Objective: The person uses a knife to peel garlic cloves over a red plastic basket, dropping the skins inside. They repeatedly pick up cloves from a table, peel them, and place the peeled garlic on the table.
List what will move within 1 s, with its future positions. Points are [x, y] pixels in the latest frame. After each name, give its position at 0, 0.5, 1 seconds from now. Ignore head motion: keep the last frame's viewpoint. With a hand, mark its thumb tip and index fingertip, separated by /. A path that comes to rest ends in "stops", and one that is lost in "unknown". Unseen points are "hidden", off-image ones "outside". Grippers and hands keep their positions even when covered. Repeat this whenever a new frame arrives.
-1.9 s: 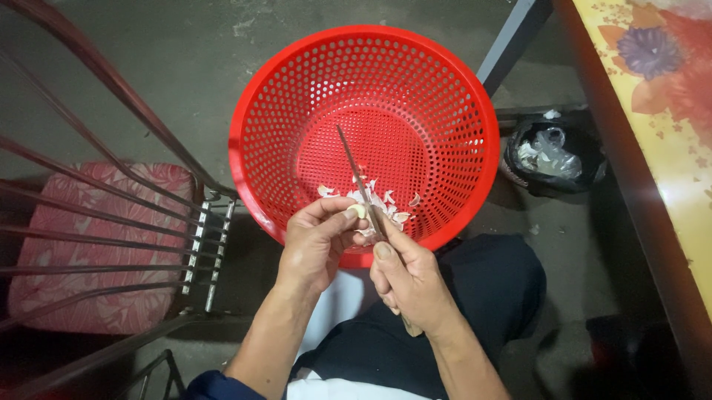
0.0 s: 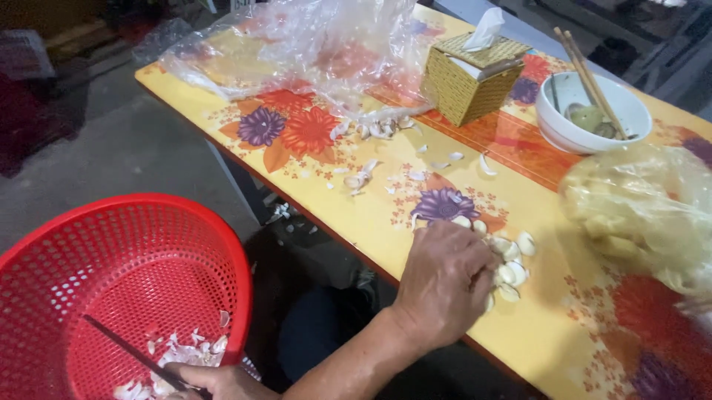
kitchen knife: [158, 370] [157, 357] [157, 349]
unpeeled garlic clove: [356, 181] [361, 167] [342, 176]
left hand: [479, 262]/[484, 276] [361, 182]/[359, 169] [344, 188]/[345, 184]

